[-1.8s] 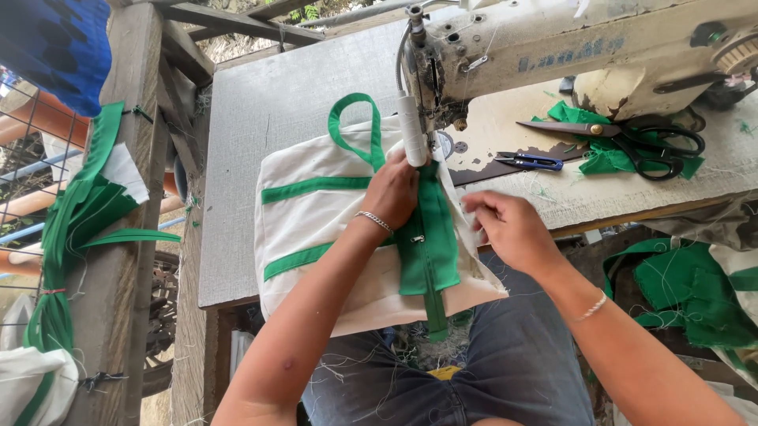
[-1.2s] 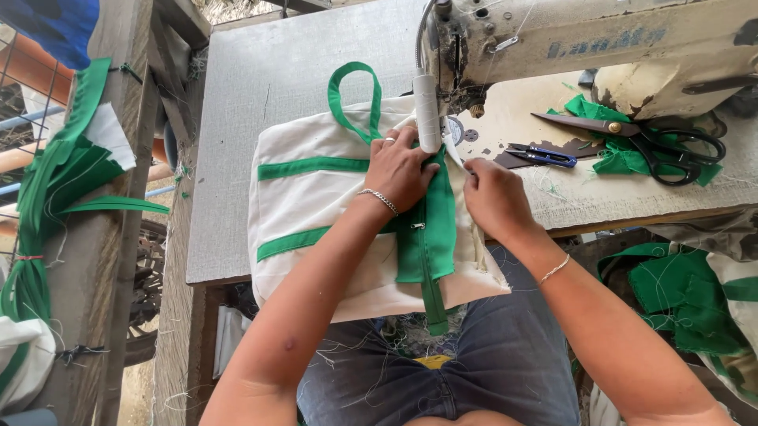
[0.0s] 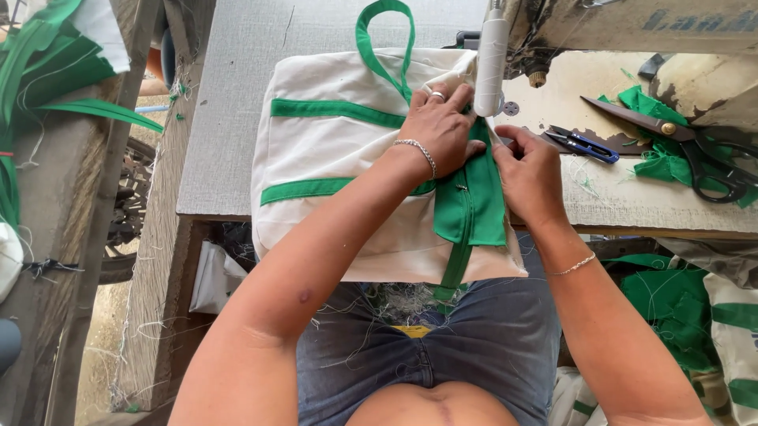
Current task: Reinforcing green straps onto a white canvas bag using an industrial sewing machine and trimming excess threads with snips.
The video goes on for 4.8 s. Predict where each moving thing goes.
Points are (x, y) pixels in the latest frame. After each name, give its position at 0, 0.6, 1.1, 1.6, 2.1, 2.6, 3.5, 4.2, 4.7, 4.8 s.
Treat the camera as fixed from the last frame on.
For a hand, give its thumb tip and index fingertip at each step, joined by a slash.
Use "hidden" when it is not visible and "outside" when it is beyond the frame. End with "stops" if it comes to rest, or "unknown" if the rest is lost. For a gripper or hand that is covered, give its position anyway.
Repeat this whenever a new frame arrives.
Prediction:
white canvas bag with green straps: (367, 166) (365, 167) (365, 166) (368, 164) (376, 166) (379, 158) stops
green zipper panel: (470, 195) (470, 194) (474, 196) (475, 198) (471, 207) (465, 214) (463, 182) stops
blue thread snips: (580, 144) (580, 144) (580, 144) (580, 144) (580, 144) (580, 144) (580, 144) (575, 140) (508, 143) (487, 144)
left hand: (486, 148)/(473, 120) (483, 145)/(481, 123) (487, 143)/(481, 122) (477, 144)/(478, 128) (482, 144)/(487, 124) (478, 145)/(484, 126) (457, 77)/(444, 75) (440, 94)/(450, 71) (421, 76)/(411, 65) (421, 70)/(412, 68)
right hand: (498, 147)/(495, 132) (497, 142)/(493, 132) (496, 144)/(492, 133) (484, 157)/(480, 151) (485, 157)/(482, 158) (480, 161)/(480, 165) (525, 203)/(526, 197) (576, 155)/(578, 136) (551, 153)/(543, 144) (495, 157)/(484, 145)

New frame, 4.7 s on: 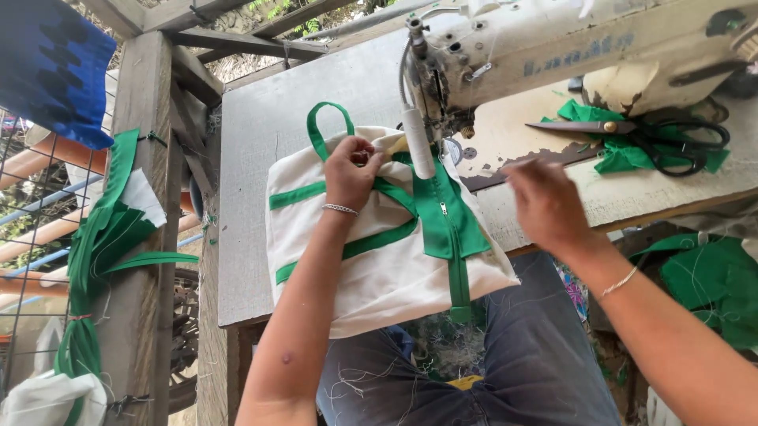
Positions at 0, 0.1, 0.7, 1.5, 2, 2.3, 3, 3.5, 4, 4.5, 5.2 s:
blue thread snips: (470, 184) (451, 191) (412, 158) (402, 160) (396, 157) (405, 156) (403, 160) (403, 166) (402, 169) (399, 162) (570, 148)
left hand: (383, 154)/(372, 149) (380, 150)/(373, 151) (378, 151)/(377, 162) (353, 144)/(359, 154) (365, 154)/(363, 166) (366, 155)/(364, 167) (395, 176)/(393, 180) (378, 158)/(376, 167) (380, 158)/(381, 166) (313, 146)/(331, 156) (262, 139)/(250, 136)
right hand: (513, 180)/(503, 174) (462, 199)/(449, 193) (395, 163)/(401, 152) (390, 164)/(395, 150) (384, 160)/(388, 147) (396, 157)/(398, 149) (397, 163)/(398, 141) (393, 169)/(396, 151) (396, 176)/(396, 154) (393, 170)/(392, 149) (519, 200)/(531, 174)

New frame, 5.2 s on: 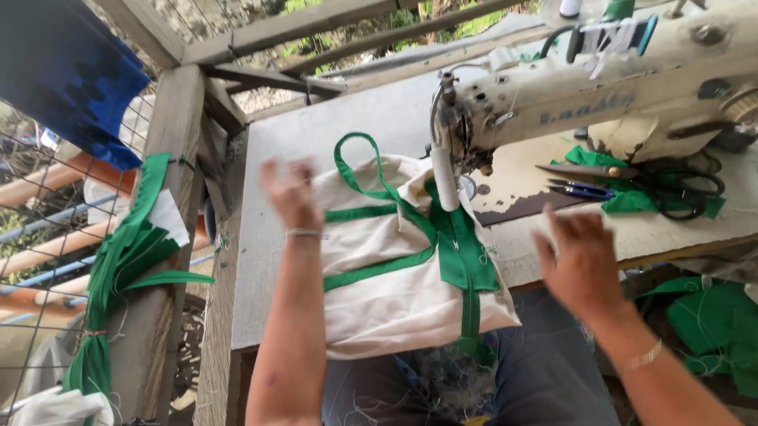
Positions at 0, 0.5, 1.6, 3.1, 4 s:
left hand: (294, 169)/(281, 166) (461, 278)/(460, 246) (448, 342)/(425, 300) (478, 328)/(494, 293) (483, 332)/(484, 287)
right hand: (535, 237)/(547, 213) (547, 264)/(538, 274) (486, 339)/(479, 320) (510, 312)/(493, 304) (528, 302)/(499, 297)

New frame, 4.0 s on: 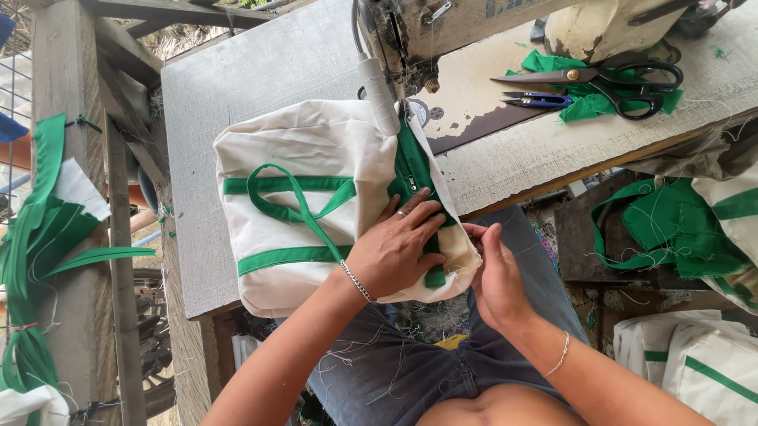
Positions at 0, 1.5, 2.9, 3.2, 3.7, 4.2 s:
left hand: (445, 264)/(443, 218) (446, 283)/(428, 244) (269, 278)/(275, 256) (280, 315)/(270, 323) (446, 299)/(417, 273) (450, 319)/(431, 273)
right hand: (488, 227)/(460, 226) (444, 256)/(442, 242) (444, 254)/(438, 253) (442, 270)/(448, 271) (451, 257)/(444, 259) (462, 263)/(456, 264)

